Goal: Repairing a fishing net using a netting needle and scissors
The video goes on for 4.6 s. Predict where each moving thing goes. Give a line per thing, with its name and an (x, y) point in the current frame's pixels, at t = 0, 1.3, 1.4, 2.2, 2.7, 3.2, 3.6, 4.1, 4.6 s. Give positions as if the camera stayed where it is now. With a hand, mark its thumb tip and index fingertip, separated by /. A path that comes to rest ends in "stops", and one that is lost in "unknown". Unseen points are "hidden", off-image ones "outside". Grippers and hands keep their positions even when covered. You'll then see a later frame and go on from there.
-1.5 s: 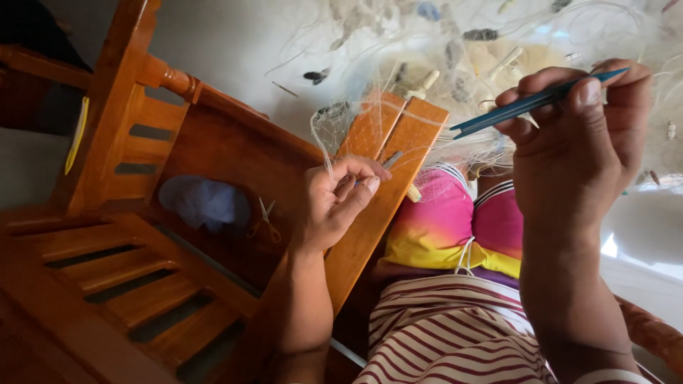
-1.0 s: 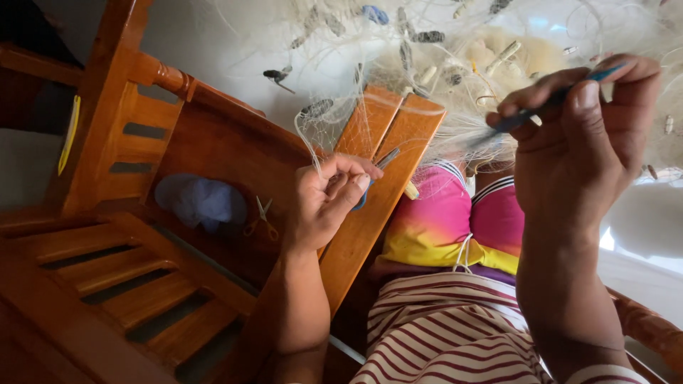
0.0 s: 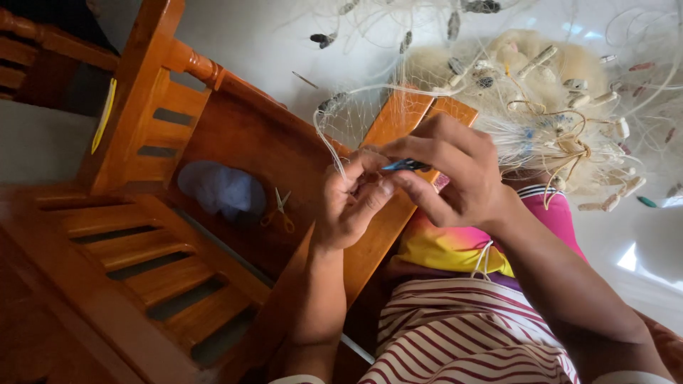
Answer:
blue netting needle: (406, 165) (424, 258) (413, 263) (383, 262) (386, 276) (478, 171) (416, 186) (419, 175) (409, 159)
white fishing net with floats and weights: (432, 87) (470, 85) (471, 84) (463, 84) (465, 88) (463, 85) (459, 84) (455, 82) (443, 86)
left hand: (393, 185)/(392, 177) (416, 201)/(413, 199) (409, 202)/(407, 200) (394, 179)/(389, 177) (393, 201)/(384, 200) (380, 176)/(385, 202) (383, 181)/(401, 200) (379, 177)/(405, 201) (369, 176)/(402, 196)
right hand: (398, 173)/(393, 148) (421, 234)/(417, 218) (419, 243)/(406, 221) (384, 249)/(371, 203) (390, 266)/(369, 228) (446, 179)/(429, 168) (430, 184)/(426, 174) (432, 166)/(434, 162) (420, 149)/(422, 147)

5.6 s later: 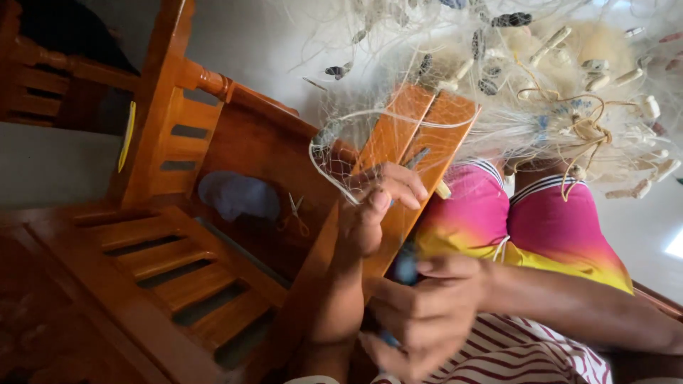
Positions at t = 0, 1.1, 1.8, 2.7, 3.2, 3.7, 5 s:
blue netting needle: (400, 283) (465, 243) (473, 173) (439, 182) (417, 180) (420, 177) (389, 343)
left hand: (383, 196)/(418, 212) (364, 181)/(397, 197) (349, 156)/(384, 163) (380, 177)/(389, 159) (404, 189)/(401, 162) (400, 179)/(399, 161) (365, 173)/(368, 186)
right hand: (369, 210)/(370, 209) (427, 235)/(417, 210) (417, 173)/(421, 150) (438, 186)/(438, 166) (431, 186)/(433, 181) (434, 183)/(436, 178) (391, 324)/(366, 314)

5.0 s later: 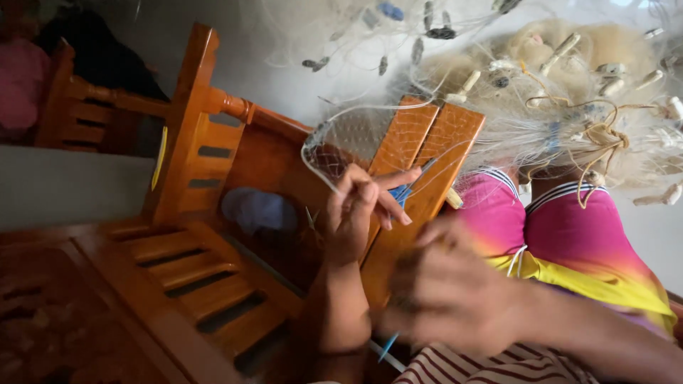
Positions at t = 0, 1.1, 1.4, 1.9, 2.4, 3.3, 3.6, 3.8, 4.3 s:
blue netting needle: (390, 343) (428, 181) (418, 208) (407, 263) (465, 250) (480, 246) (484, 245) (473, 317) (316, 228)
white fishing net with floats and weights: (440, 101) (444, 99) (446, 100) (445, 100) (441, 105) (451, 106) (447, 109) (449, 113) (462, 109)
left hand: (370, 185)/(374, 196) (383, 187)/(384, 199) (389, 193)/(393, 200) (399, 206)/(390, 208) (408, 210)/(387, 206) (408, 206)/(384, 206) (410, 213)/(385, 210) (418, 222)/(382, 206) (398, 231)/(400, 240)
right hand: (391, 325)/(368, 316) (429, 163)/(443, 169) (414, 213)/(410, 200) (407, 258)/(402, 261) (413, 278)/(418, 279) (445, 188)/(452, 172) (470, 235)/(457, 207) (455, 300)/(428, 263) (336, 248)/(360, 246)

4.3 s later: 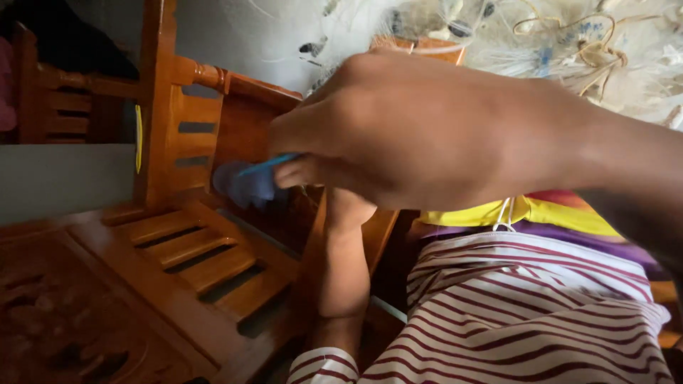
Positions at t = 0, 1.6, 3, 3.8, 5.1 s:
blue netting needle: (272, 164) (502, 27) (376, 280) (461, 170) (381, 210)
white fishing net with floats and weights: (438, 34) (386, 58) (430, 45) (403, 54) (394, 50)
left hand: (383, 180)/(385, 189) (423, 147)/(385, 147) (421, 144)/(394, 146) (406, 150)/(387, 147) (394, 152)/(381, 147)
right hand: (297, 184)/(324, 180) outside/(438, 10) (382, 273)/(352, 241) (451, 176)/(440, 134) (376, 256)/(377, 266)

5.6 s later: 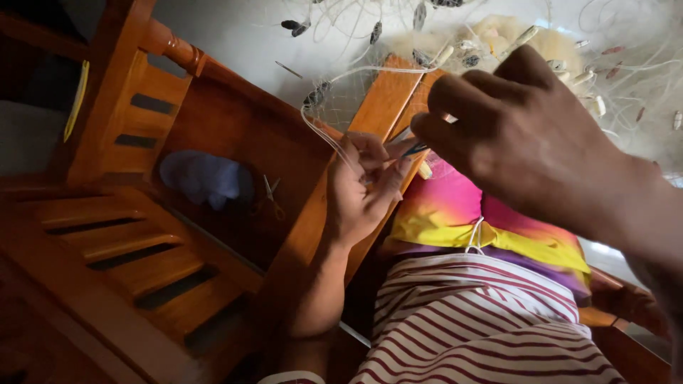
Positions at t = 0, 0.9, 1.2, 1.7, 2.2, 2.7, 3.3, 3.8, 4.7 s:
blue netting needle: (416, 148) (426, 188) (502, 111) (429, 129) (444, 154) (411, 118) (382, 143) (392, 150) (464, 186)
white fishing net with floats and weights: (411, 64) (404, 59) (405, 65) (402, 66) (378, 76) (386, 67) (382, 61) (407, 62) (403, 65)
left hand: (403, 167)/(382, 158) (398, 157)/(379, 152) (371, 150)/(371, 145) (348, 148)/(355, 153) (331, 147)/(349, 153) (342, 161)/(349, 164) (384, 185)/(361, 169) (381, 201)/(367, 182) (393, 168)/(364, 167)
right hand: (451, 141)/(434, 118) (397, 129)/(386, 125) (440, 131)/(459, 79) (441, 119)/(443, 112) (453, 146)/(446, 141) (427, 99)/(421, 96) (393, 130)/(391, 125) (365, 186)/(347, 212) (521, 211)/(539, 193)

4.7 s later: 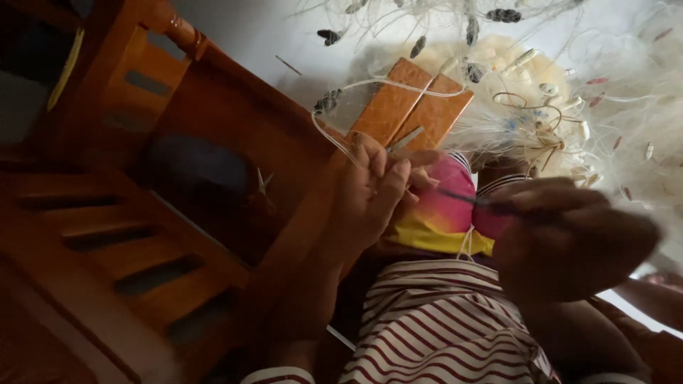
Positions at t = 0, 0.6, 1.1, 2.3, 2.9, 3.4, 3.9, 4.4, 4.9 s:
blue netting needle: (480, 202) (437, 157) hidden (490, 203) (526, 179) (490, 221) (474, 357) (451, 298) (467, 212)
white fishing net with floats and weights: (432, 75) (453, 80) (452, 83) (473, 82) (478, 82) (468, 77) (476, 87) (473, 84) (481, 86)
left hand: (408, 175)/(379, 172) (415, 181)/(389, 182) (410, 191)/(390, 183) (425, 174)/(394, 180) (425, 173)/(395, 178) (403, 162)/(388, 164) (416, 158)/(387, 169) (383, 167)/(382, 170) (407, 157)/(426, 166)
right hand: (536, 232)/(557, 216) (444, 156)/(459, 152) (408, 217)/(406, 212) (444, 201)/(446, 188) (469, 185)/(456, 168) (452, 203)/(457, 184) (434, 320)/(422, 289) (453, 326)/(424, 285) (466, 220)/(471, 199)

